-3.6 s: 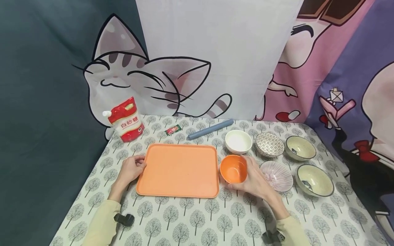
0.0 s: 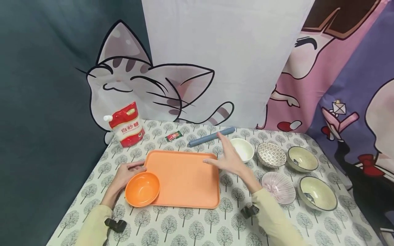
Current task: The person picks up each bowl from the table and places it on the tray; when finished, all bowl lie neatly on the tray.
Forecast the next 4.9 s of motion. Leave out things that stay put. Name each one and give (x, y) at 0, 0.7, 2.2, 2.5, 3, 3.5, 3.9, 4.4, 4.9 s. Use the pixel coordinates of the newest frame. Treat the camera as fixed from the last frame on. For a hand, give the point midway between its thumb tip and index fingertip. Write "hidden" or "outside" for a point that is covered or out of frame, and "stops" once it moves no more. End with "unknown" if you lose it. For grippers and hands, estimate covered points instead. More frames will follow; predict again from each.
white bowl: (241, 150) (238, 150) (225, 146) (205, 147) (174, 151) (157, 154) stops
right hand: (210, 145) (236, 143) (226, 147) (206, 147) (174, 151) (156, 154) (152, 153) (151, 151) unknown

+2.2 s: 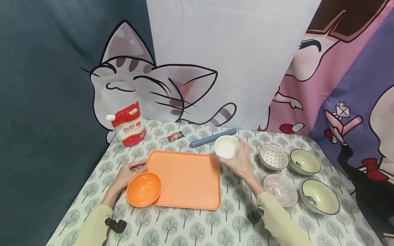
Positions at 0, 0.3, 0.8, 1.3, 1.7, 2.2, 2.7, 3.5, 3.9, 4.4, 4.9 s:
white bowl: (227, 148) (208, 148) (176, 151) (159, 154) stops
right hand: (228, 148) (208, 148) (176, 151) (158, 154) (154, 153) (153, 151) unknown

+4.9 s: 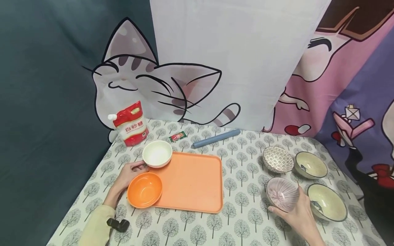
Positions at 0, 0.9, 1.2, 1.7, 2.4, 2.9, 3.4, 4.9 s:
pink striped bowl: (283, 194) (253, 182) (229, 177) (195, 182) (180, 192) stops
right hand: (287, 198) (255, 184) (232, 178) (196, 184) (181, 195) (179, 197) (185, 189) (279, 155)

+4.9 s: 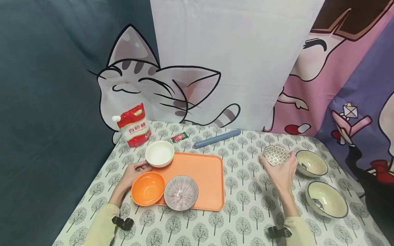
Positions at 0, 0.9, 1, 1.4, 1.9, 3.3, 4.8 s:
lattice-patterned bowl: (277, 157) (278, 157) (278, 157) (278, 156) (267, 155) (201, 160) (186, 162)
right hand: (279, 153) (281, 159) (281, 158) (281, 157) (270, 157) (203, 161) (189, 161)

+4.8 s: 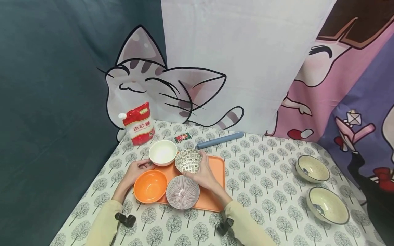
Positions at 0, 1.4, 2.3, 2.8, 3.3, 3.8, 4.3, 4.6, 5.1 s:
beige dark-rimmed bowl: (328, 206) (328, 206) (328, 206) (326, 203) (327, 203) (323, 196) (297, 183) (275, 180) (245, 185)
right hand: (192, 161) (275, 156) (338, 185) (331, 200) (332, 204) (327, 197) (299, 183) (278, 180) (246, 185)

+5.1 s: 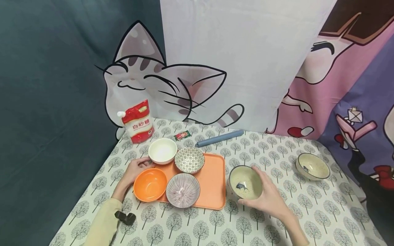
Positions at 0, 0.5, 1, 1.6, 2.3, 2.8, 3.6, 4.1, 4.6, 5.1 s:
beige dark-rimmed bowl: (246, 183) (223, 190) (217, 193) stops
beige dark-rimmed bowl: (313, 167) (313, 167) (313, 167) (313, 167) (313, 167) (313, 167) (312, 166) (312, 165) (287, 159) (257, 156)
right hand: (247, 183) (223, 190) (218, 194) (241, 171) (291, 148) (312, 151) (317, 164) (316, 167) (291, 160) (260, 158)

